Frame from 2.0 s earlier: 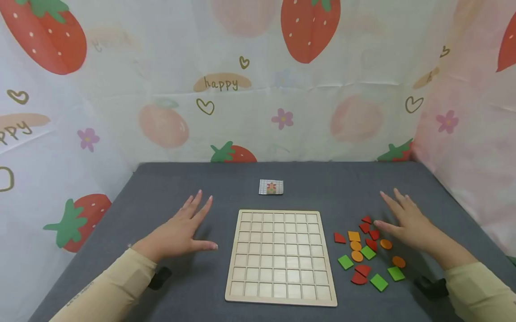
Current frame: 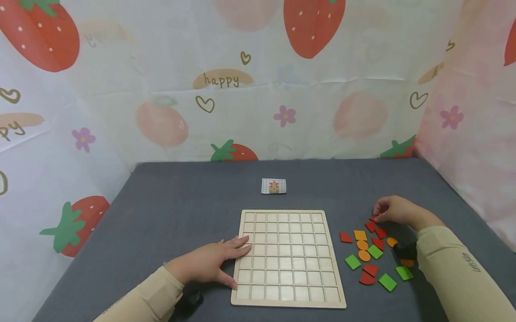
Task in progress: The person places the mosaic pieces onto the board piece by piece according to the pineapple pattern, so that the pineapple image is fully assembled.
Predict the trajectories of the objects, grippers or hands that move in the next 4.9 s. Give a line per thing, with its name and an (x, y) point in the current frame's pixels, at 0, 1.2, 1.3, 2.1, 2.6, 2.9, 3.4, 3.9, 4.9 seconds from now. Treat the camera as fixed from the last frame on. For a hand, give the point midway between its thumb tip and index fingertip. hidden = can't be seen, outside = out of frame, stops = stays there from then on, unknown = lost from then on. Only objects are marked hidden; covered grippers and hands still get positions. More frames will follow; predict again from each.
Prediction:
red triangle tile: (373, 218) (366, 209) (361, 205) (297, 210) (283, 215) stops
right hand: (363, 214) (357, 206) (350, 201) (293, 203) (280, 209) (278, 210) (277, 212) (276, 212) (292, 201)

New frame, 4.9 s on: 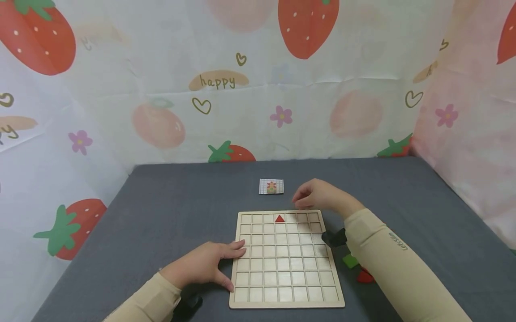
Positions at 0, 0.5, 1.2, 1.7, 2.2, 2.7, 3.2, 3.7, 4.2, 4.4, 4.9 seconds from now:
red quarter-circle tile: (343, 237) (343, 237) (343, 237) (340, 237) (340, 237) (332, 225) (314, 219) (296, 218) (282, 219) (278, 219) (271, 223)
right hand: (289, 201) (321, 199) (331, 226) (331, 231) (332, 230) (324, 221) (309, 218) (293, 217) (277, 218) (274, 218) (267, 218)

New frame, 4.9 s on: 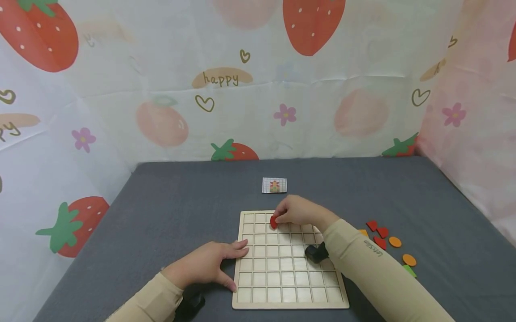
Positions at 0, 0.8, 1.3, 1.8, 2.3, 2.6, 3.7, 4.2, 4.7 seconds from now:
right hand: (270, 218) (269, 219) (271, 221) (272, 221) (268, 221) (269, 221) (287, 212) (315, 210) (338, 218)

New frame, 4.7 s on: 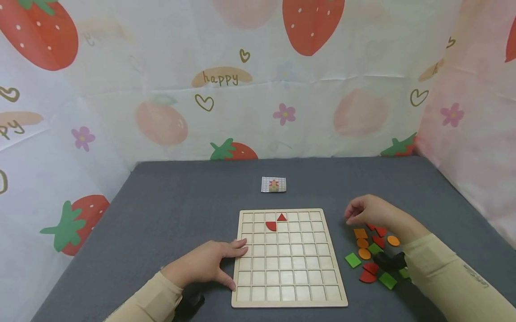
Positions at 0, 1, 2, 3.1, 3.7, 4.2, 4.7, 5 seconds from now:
orange square tile: (360, 233) (360, 233) (326, 213) (282, 221) (282, 225) stops
right hand: (337, 217) (350, 229) (318, 208) (280, 214) (279, 217) stops

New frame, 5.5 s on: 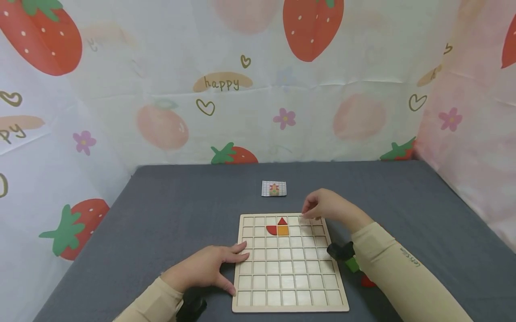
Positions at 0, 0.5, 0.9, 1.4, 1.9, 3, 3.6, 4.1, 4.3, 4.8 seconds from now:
red quarter-circle tile: (371, 227) (371, 227) (371, 227) (371, 227) (370, 227) (367, 226) (353, 219) (334, 220) (322, 221) (307, 225)
right hand: (298, 212) (325, 207) (345, 209) (358, 217) (361, 223) (357, 223) (344, 216) (324, 216) (313, 216) (298, 219)

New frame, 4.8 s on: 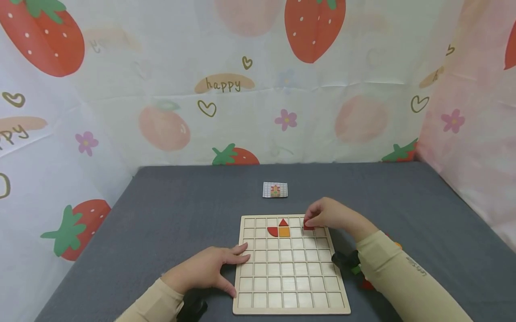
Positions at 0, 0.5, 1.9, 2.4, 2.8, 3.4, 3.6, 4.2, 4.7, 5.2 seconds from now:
red quarter-circle tile: (308, 226) (298, 230) stops
right hand: (299, 220) (291, 223) (291, 223) (291, 223) (294, 220) (317, 212) (326, 213) (352, 222) (370, 229) (372, 234)

